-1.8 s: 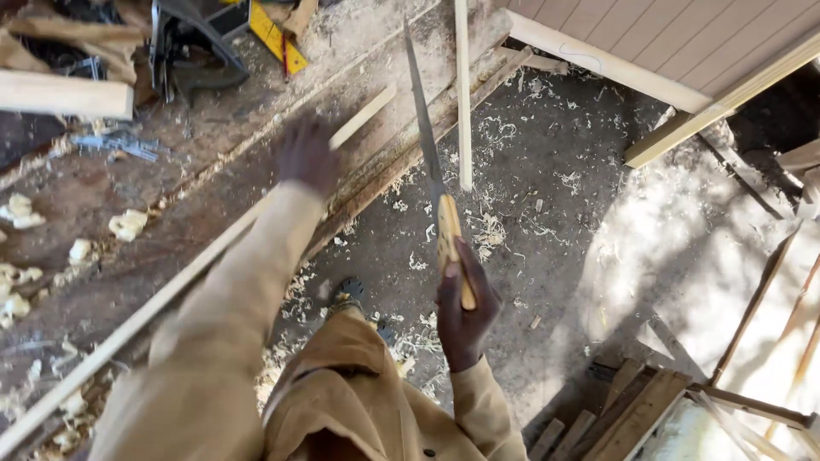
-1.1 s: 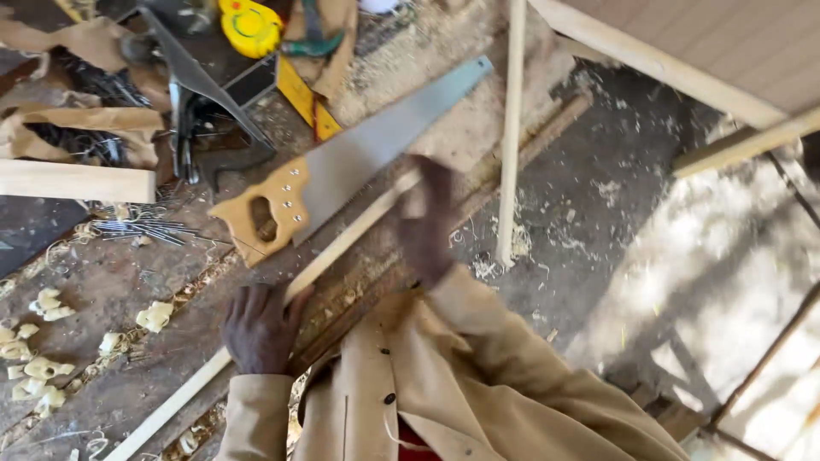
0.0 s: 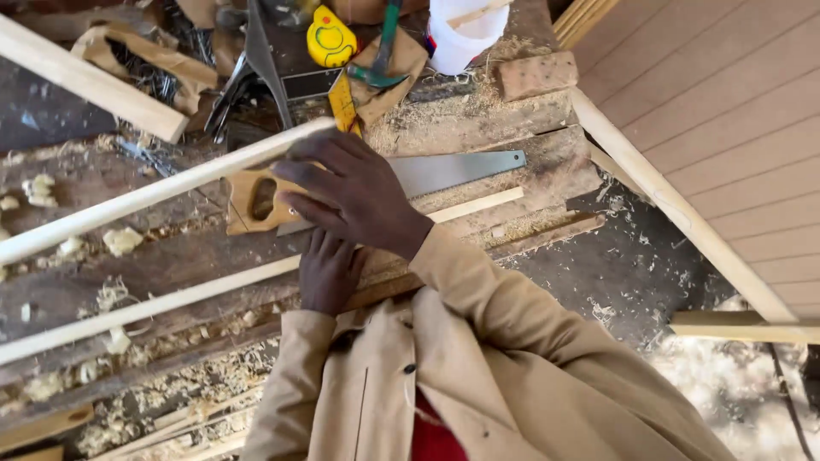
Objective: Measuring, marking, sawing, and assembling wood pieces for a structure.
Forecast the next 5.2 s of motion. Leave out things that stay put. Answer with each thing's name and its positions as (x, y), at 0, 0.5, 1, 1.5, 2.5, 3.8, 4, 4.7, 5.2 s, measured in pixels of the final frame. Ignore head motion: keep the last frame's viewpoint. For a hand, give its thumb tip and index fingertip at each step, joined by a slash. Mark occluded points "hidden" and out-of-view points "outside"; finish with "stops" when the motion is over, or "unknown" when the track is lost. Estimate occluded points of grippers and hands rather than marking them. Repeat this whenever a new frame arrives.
long thin wooden strip: (231, 283) (231, 283) (231, 283) (231, 283) (326, 345) (331, 340) (334, 345) stops
shorter thin wooden strip: (154, 193) (373, 247) stops
slotted metal plane blade: (442, 90) (442, 90) (477, 108) (655, 232) (556, 264) (588, 258) (572, 260) (581, 246) (580, 247)
left hand: (375, 251)/(363, 232) (382, 240)/(369, 224) (422, 242)/(411, 223) (489, 260)/(493, 236) (545, 245)/(546, 230) (554, 235)/(555, 225) (562, 239)/(547, 245) (565, 250)/(556, 244) (574, 247)/(564, 242)
right hand: (302, 194)/(294, 163) (431, 88)/(450, 79) (454, 128)/(486, 114) (643, 238)/(635, 235) (557, 257)/(538, 259) (599, 252)/(562, 259) (580, 260)/(562, 261) (578, 246)/(558, 245) (578, 252)/(556, 253)

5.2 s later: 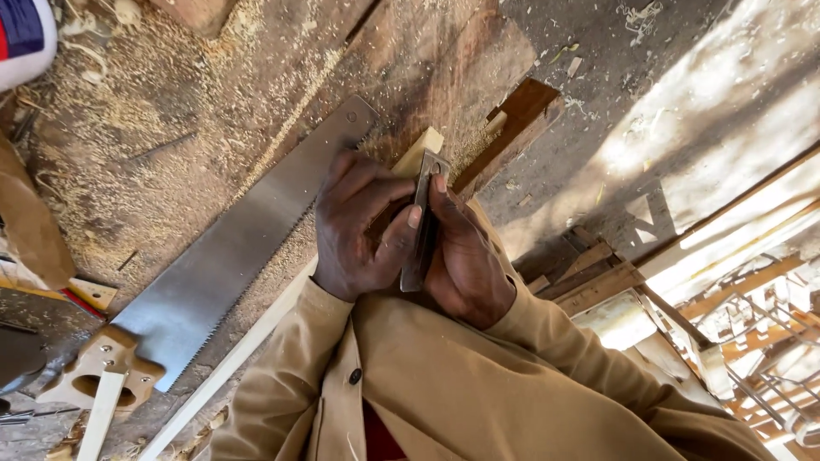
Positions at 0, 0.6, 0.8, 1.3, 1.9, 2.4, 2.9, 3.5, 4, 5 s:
long thin wooden strip: (272, 315) (276, 312) (271, 313) (274, 312) (273, 313) (277, 316) (285, 313) (282, 303) (284, 304) (287, 312)
slotted metal plane blade: (424, 220) (424, 216) (426, 205) (419, 216) (425, 204) (431, 219) (432, 224) (435, 211) (438, 222) (434, 237)
left hand: (420, 216)/(412, 190) (420, 189)/(422, 177) (420, 179)/(419, 172) (419, 199)/(413, 175) (417, 190)/(416, 176) (423, 218)/(419, 181) (422, 202)/(423, 177) (428, 205)/(427, 183) (431, 220)/(429, 187) (429, 229)/(428, 189)
right hand: (447, 184)/(415, 196) (447, 173)/(418, 185) (446, 163)/(414, 170) (445, 168)/(414, 181) (448, 164)/(421, 177) (456, 170)/(422, 192) (452, 162)/(424, 183) (455, 159)/(428, 178) (458, 162)/(429, 179) (461, 175)/(431, 198)

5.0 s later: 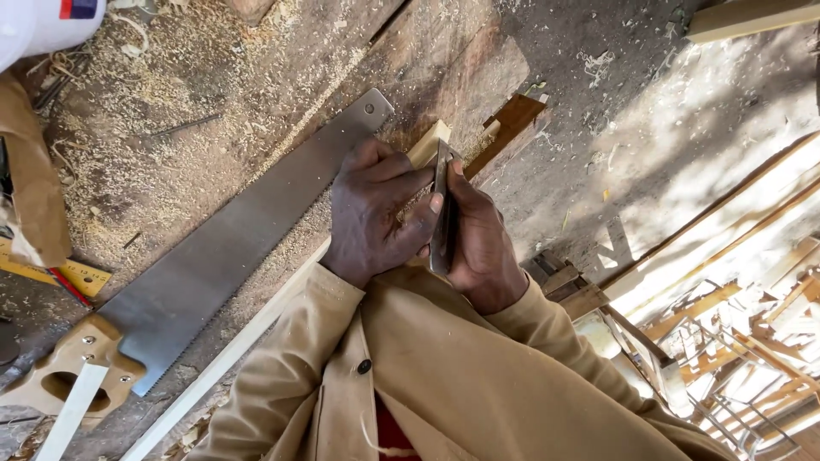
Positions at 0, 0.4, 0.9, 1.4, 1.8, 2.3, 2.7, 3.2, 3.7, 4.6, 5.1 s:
long thin wooden strip: (274, 307) (275, 303) (226, 307) (112, 330) stops
slotted metal plane blade: (443, 207) (437, 203) (465, 156) (103, 68) outside stops
left hand: (437, 203)/(435, 170) (435, 194)/(432, 179) (378, 203)/(371, 166) (172, 340)/(120, 339) (162, 338)/(136, 337) (83, 356)/(96, 353) (58, 357)/(73, 352) (74, 348)/(82, 349) (87, 337)/(93, 337) (26, 348)/(21, 344) outside
right hand: (461, 164)/(433, 184) (452, 160)/(426, 180) (470, 146)/(450, 152) (60, 153)/(60, 106) outside unknown

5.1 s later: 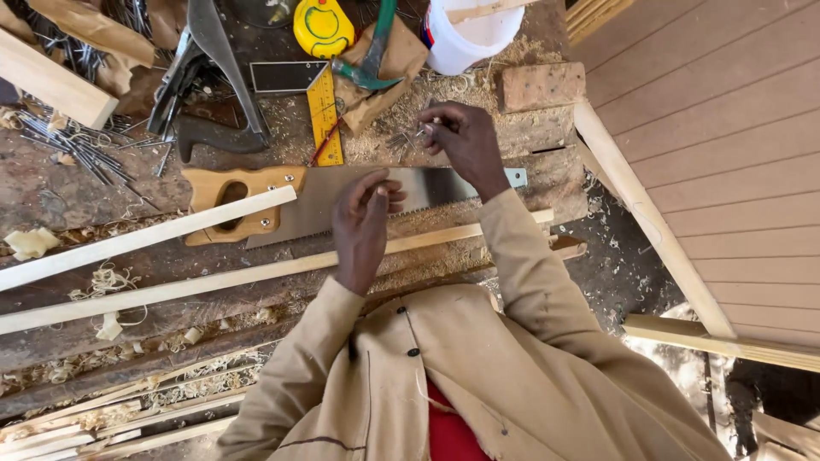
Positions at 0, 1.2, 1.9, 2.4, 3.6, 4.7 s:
bunch of small nails: (413, 134) (407, 144) (381, 173) (391, 180) (365, 171) (379, 179)
left hand: (379, 186)/(387, 174) (400, 144)/(398, 118) (372, 162)/(390, 170) (379, 163)/(396, 160) (362, 166)/(360, 142) (378, 171)/(390, 172)
right hand: (430, 125)/(421, 117) (441, 157)/(446, 156) (418, 143)/(423, 145) (418, 167)/(419, 166) outside/(392, 11) (441, 146)/(448, 151)

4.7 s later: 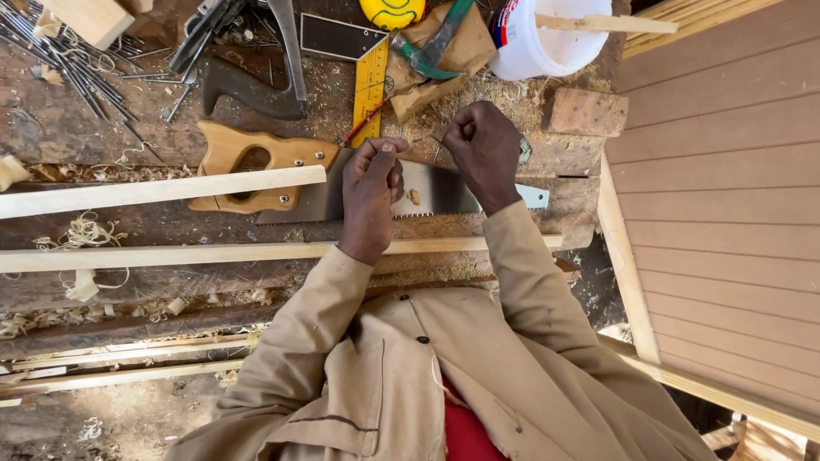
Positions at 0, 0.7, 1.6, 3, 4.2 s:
bunch of small nails: (389, 156) (400, 161) (412, 174) (408, 168) (393, 185)
green claw hammer: (448, 26) (448, 26) (448, 26) (448, 26) (414, 33)
left hand: (390, 147)/(403, 150) (400, 151)/(410, 154) (414, 159)/(423, 164) (404, 158)/(412, 161) (398, 187)/(401, 186)
right hand: (457, 129)/(463, 136) (446, 126)/(450, 133) (461, 108)/(466, 117) (475, 168)/(479, 173) (463, 21)/(439, 9)

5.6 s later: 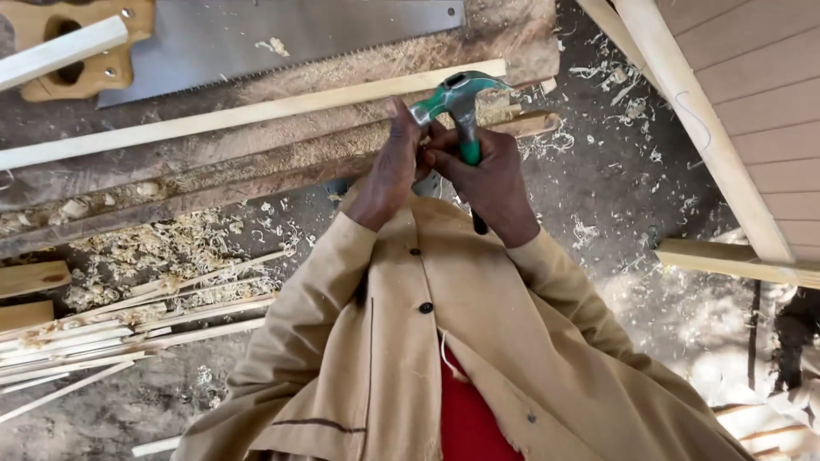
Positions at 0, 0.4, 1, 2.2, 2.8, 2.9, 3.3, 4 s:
bunch of small nails: (422, 143) (447, 140) hidden hidden hidden hidden hidden hidden
green claw hammer: (469, 143) (485, 136) (498, 115) (492, 107) (495, 102) (488, 95) (525, 117) (473, 113)
left hand: (386, 107)/(442, 140) (447, 134)/(447, 150) (441, 87)/(445, 83) (449, 50)/(459, 43) (445, 49)/(452, 41) (441, 50)/(451, 41) unknown
right hand: (432, 150)/(430, 147) (456, 140)/(454, 139) (472, 116)/(476, 109) (486, 132)/(498, 84) (493, 125)/(511, 80) (486, 122)/(500, 76) (478, 124)/(487, 118) (451, 132)/(449, 132)

